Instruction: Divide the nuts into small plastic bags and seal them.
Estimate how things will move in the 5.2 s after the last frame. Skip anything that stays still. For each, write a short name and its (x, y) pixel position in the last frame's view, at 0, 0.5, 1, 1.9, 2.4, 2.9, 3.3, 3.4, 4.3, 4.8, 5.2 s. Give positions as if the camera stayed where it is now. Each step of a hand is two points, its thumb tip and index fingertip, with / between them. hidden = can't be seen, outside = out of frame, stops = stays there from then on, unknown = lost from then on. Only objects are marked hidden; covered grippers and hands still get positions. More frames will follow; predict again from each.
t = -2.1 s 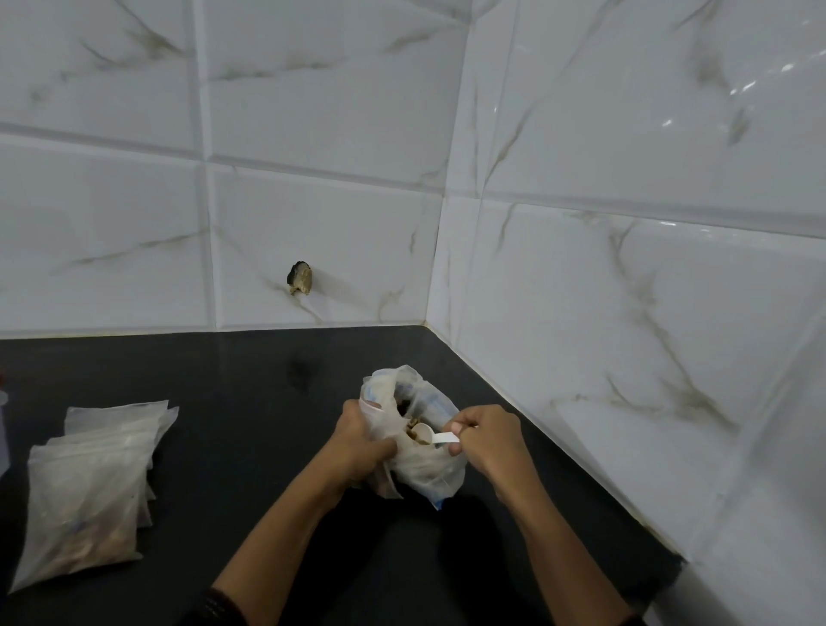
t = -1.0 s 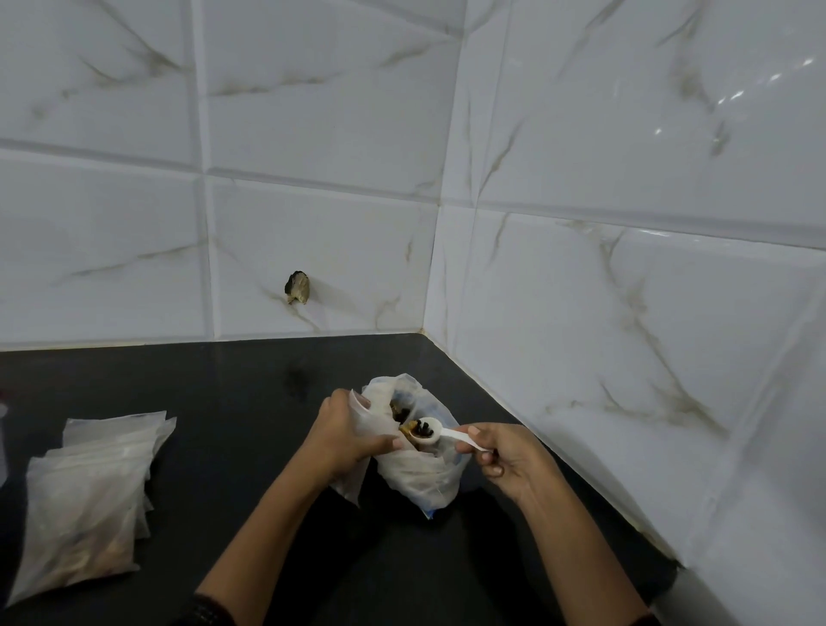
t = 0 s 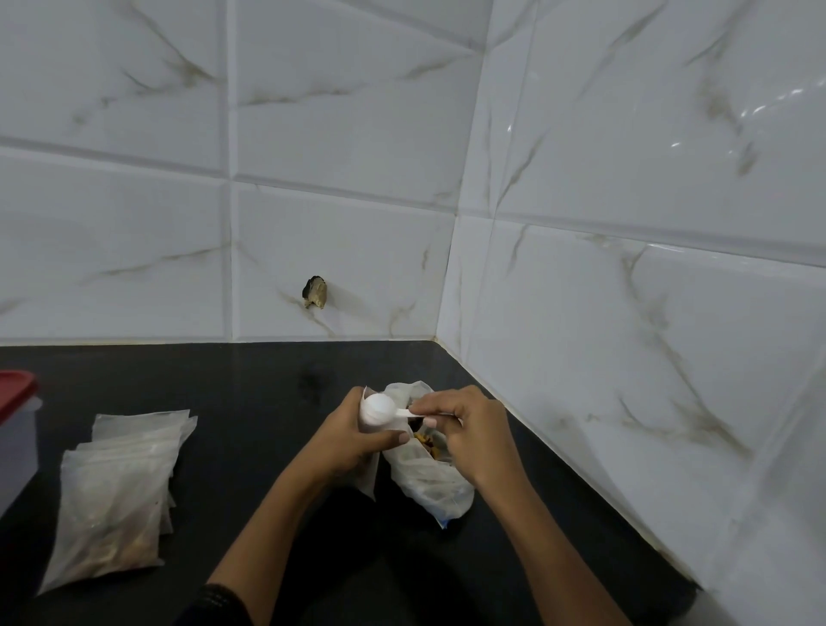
white plastic measuring spoon: (400, 413) (434, 391) (422, 432) stops
small clear zip bag of nuts: (369, 445) (379, 436) (369, 444) (289, 439) (298, 438) (299, 436) (302, 437) (309, 438) (311, 436) (302, 437) (310, 436)
left hand: (407, 433)/(390, 402) (410, 424)/(388, 395) (402, 429)/(381, 406) (318, 415)/(294, 393) (309, 407)/(303, 401) (296, 399)/(305, 403) (305, 401)/(309, 399) (309, 402)/(308, 398) (314, 398)/(312, 400) (302, 405)/(305, 403) (297, 398)/(314, 401)
right hand: (432, 411)/(411, 400) (455, 400)/(440, 391) (429, 420)/(423, 428) (319, 403)/(321, 381) (322, 409)/(328, 382) (327, 409)/(329, 387) (322, 407)/(320, 408) (329, 408)/(326, 410) (324, 408)/(321, 407) (320, 410)/(321, 405) (329, 407)/(328, 406)

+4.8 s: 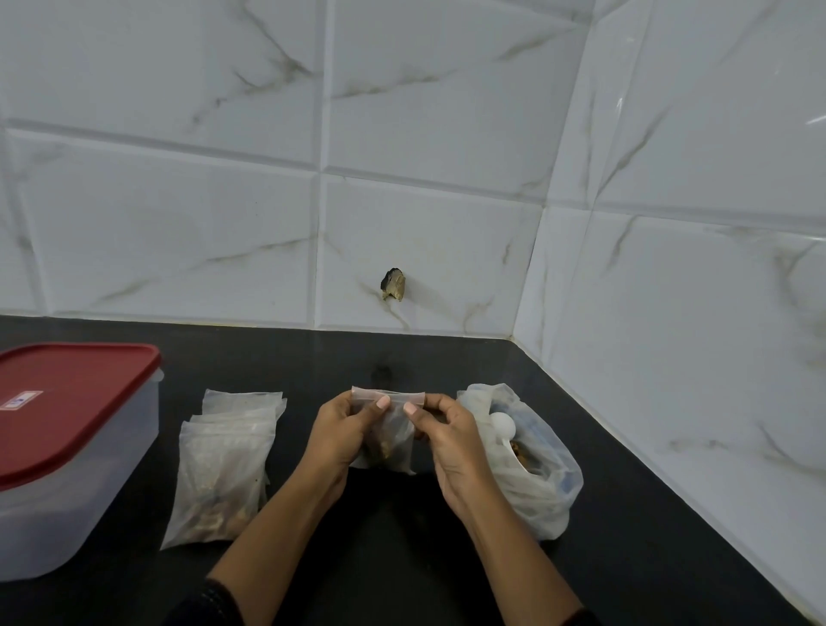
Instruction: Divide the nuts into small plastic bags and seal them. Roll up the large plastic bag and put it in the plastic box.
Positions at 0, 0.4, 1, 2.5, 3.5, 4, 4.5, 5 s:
small clear zip bag of nuts: (386, 431) (394, 431) (395, 433) (231, 484) (212, 513) stops
left hand: (387, 398)/(388, 396) (383, 391)/(399, 395) (375, 386)/(395, 397) (191, 477)/(185, 440) (347, 452)/(326, 390) (510, 410)/(497, 399) (499, 430)/(500, 430) (511, 421)/(514, 424)
right hand: (404, 406)/(406, 400) (412, 403)/(412, 402) (423, 403)/(414, 406) (243, 505)/(263, 440) (407, 479)/(405, 418) (536, 437)/(516, 430) (519, 455)/(512, 444) (538, 443)/(521, 431)

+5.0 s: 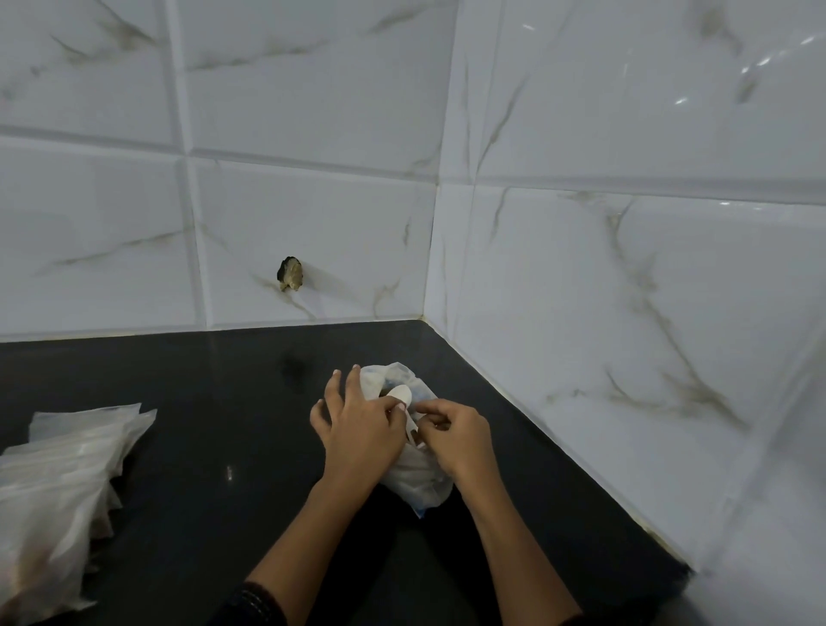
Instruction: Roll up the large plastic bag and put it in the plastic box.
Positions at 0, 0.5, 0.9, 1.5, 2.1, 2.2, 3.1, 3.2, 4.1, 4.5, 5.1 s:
large zip bag of nuts with blue seal: (410, 443) (415, 437) (406, 437) (324, 419) (315, 419) (314, 422) (318, 399) (318, 382) (285, 383) (273, 385) (261, 360)
white plastic measuring spoon: (405, 408) (455, 386) (472, 418) (467, 429) stops
left hand: (395, 398)/(404, 400) (392, 397)/(392, 373) (364, 388)/(354, 372) (281, 407)/(235, 384) (253, 401)/(254, 392) (243, 399)/(246, 386) (231, 378)/(227, 364) (228, 360)/(216, 356) (214, 306)/(209, 301) (173, 248)/(177, 253) (128, 213)/(151, 194)
right hand: (425, 416)/(410, 406) (469, 401)/(464, 386) (491, 419)/(481, 415) (362, 396)/(373, 354) (369, 395)/(376, 395) (368, 396)/(376, 395) (401, 384)/(401, 387) (396, 372)/(397, 369) (428, 320)/(413, 302) (432, 293)/(416, 262) (433, 247)/(417, 242)

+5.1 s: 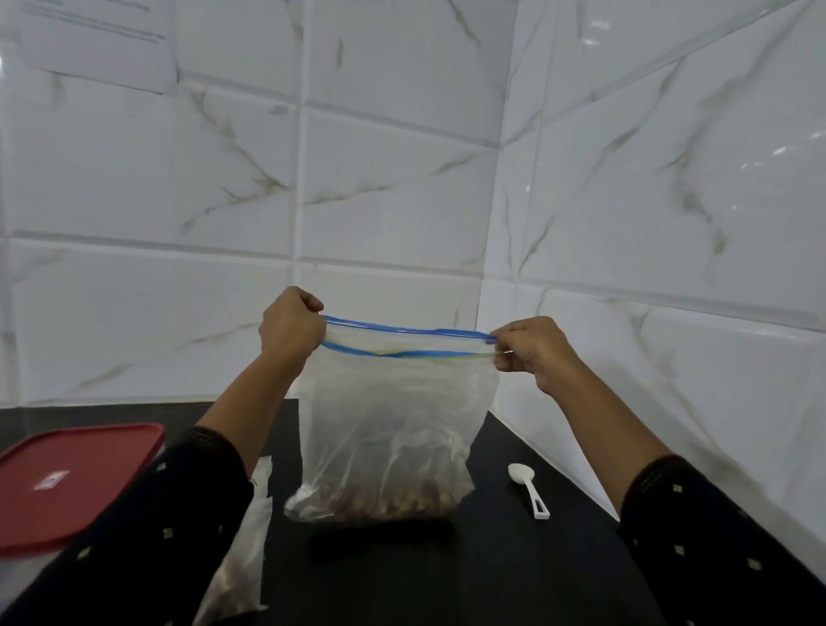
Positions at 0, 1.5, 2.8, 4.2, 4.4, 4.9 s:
large zip bag of nuts with blue seal: (390, 423) (415, 435) (416, 431) (404, 433) (407, 437) (403, 444)
left hand: (303, 320)/(314, 306) (479, 319)/(470, 321) (357, 423)/(333, 420) (363, 328)/(350, 313) (384, 344)/(374, 311) (378, 309)/(390, 319)
right hand: (502, 343)/(491, 339) (456, 410)/(472, 387) (386, 309)/(389, 317) (454, 331)/(444, 332) (473, 345)/(449, 336) (463, 339)/(464, 334)

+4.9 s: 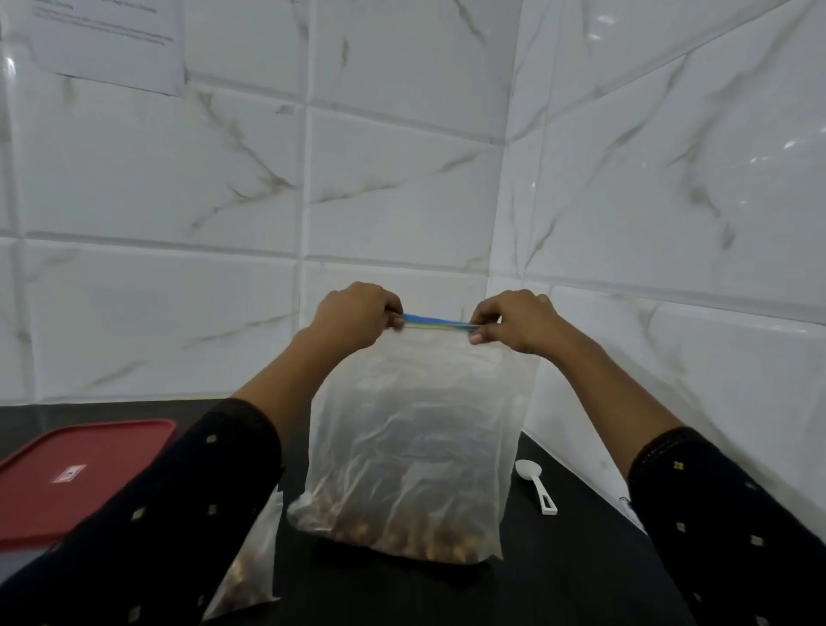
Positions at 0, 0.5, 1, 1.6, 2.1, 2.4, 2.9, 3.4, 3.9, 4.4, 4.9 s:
large zip bag of nuts with blue seal: (410, 439) (414, 357) (400, 485) (402, 479) (401, 479) (406, 480) (407, 477) (408, 473) (412, 476) stops
left hand: (386, 305)/(397, 316) (389, 297)/(391, 299) (379, 498)/(367, 495) (403, 498)/(383, 495) (395, 486)/(383, 483) (407, 502)/(401, 487) (405, 495)/(397, 484) (400, 472)/(398, 470) (403, 479)/(403, 466) (407, 477)/(405, 468) (409, 494)/(400, 476)
right hand: (470, 335)/(471, 330) (461, 316)/(463, 313) (455, 506)/(439, 496) (444, 508)/(440, 503) (455, 506)/(440, 494) (477, 501)/(454, 489) (464, 493)/(448, 487) (444, 493)/(431, 487) (430, 502)/(434, 486) (456, 482)/(446, 475) (457, 481)/(443, 479)

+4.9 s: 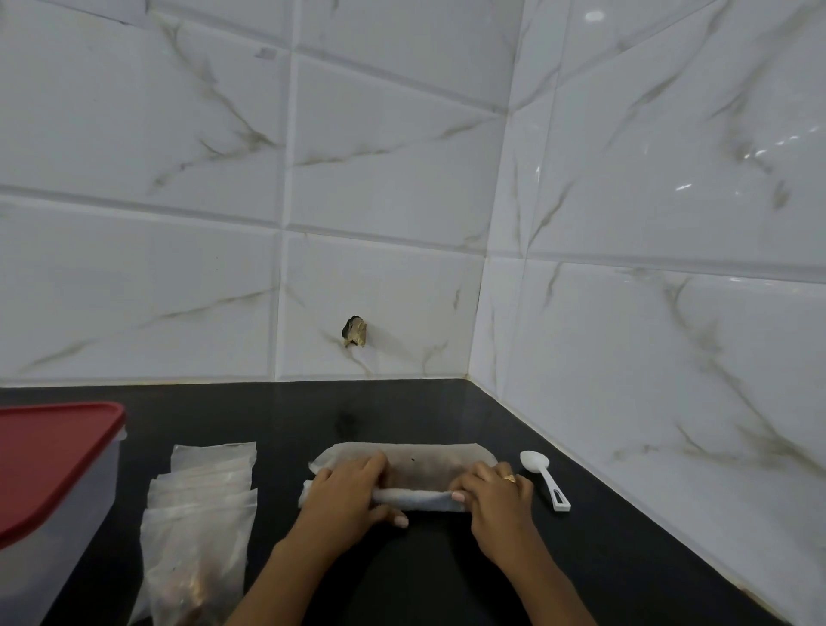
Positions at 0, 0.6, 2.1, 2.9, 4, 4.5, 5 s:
large zip bag of nuts with blue seal: (410, 476) (410, 476) (411, 493) (456, 501) (548, 499) (546, 512) (546, 512)
white plastic measuring spoon: (546, 478) (546, 478) (546, 478) (546, 478) (547, 473) (553, 473) (569, 514)
left hand: (407, 490)/(396, 470) (401, 471)/(386, 462) (386, 448)/(383, 464) (426, 484)/(415, 452) (528, 471)/(502, 456) (517, 467)/(492, 445) (441, 532)/(399, 450)
right hand: (461, 474)/(444, 472) (445, 497)/(442, 489) (424, 502)/(415, 483) (448, 527)/(470, 496) (549, 480)/(540, 464) (568, 479)/(555, 460) (523, 503)/(506, 471)

